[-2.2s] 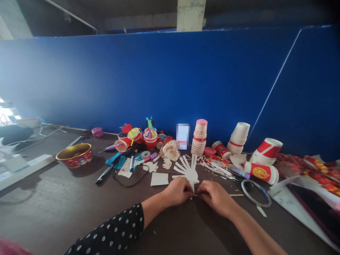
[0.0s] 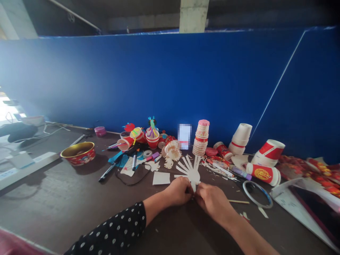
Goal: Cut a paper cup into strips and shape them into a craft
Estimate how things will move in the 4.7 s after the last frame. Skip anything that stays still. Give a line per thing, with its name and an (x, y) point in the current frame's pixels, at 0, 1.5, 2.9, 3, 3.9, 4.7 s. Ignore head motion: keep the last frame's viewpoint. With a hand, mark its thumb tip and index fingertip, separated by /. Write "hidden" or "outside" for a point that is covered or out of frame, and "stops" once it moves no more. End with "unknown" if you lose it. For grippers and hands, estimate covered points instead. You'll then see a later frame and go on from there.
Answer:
thin wooden skewer: (233, 201) (233, 200) (231, 199) (232, 199) (230, 197) (228, 196)

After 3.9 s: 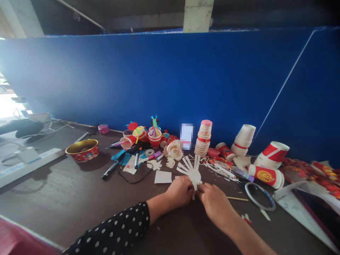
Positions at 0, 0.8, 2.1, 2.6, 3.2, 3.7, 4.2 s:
right hand: (201, 193)/(197, 199) (200, 195)/(195, 196) (203, 197)/(197, 197) (201, 194)/(196, 196) (201, 194)/(197, 196) (209, 198)/(199, 197) (205, 196)/(196, 197)

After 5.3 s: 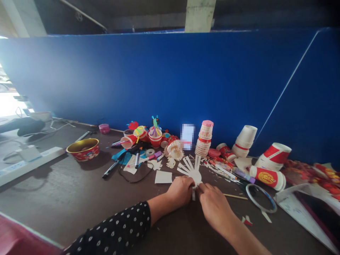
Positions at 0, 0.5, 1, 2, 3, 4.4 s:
right hand: (202, 194)/(196, 194) (203, 194)/(197, 195) (204, 194)/(196, 195) (203, 193)/(197, 193) (204, 193)/(197, 192) (205, 193)/(194, 187)

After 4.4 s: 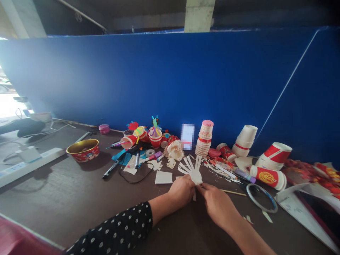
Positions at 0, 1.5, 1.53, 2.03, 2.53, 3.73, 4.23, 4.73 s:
thin wooden skewer: (228, 191) (227, 189) (226, 189) (230, 188) (231, 188) (236, 189) (238, 181) (229, 181)
left hand: (193, 187)/(198, 188) (195, 186)/(192, 191) stops
right hand: (205, 193)/(194, 187) (206, 194)/(195, 186) (205, 194)/(195, 186) (209, 190)/(197, 185) (210, 190)/(197, 184) (208, 181)/(205, 187) (215, 181)/(209, 180) (202, 181)/(199, 188)

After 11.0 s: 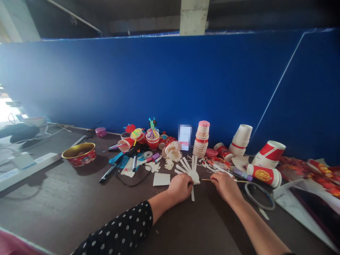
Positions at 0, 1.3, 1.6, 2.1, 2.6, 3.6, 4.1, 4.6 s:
thin wooden skewer: (235, 181) (226, 191) (226, 191) (227, 191) (227, 192) (235, 206) (233, 205) (232, 206)
left hand: (190, 186)/(194, 185) (189, 190)/(194, 191) (190, 191)/(194, 190) (190, 192)/(193, 185) (192, 200)/(192, 197) (191, 197)/(191, 198) (190, 196)/(190, 197) (190, 200)/(192, 200)
right hand: (213, 179)/(210, 182) (193, 201)/(194, 205) (194, 200)/(195, 203) (193, 198)/(195, 202) (195, 198)/(195, 201) stops

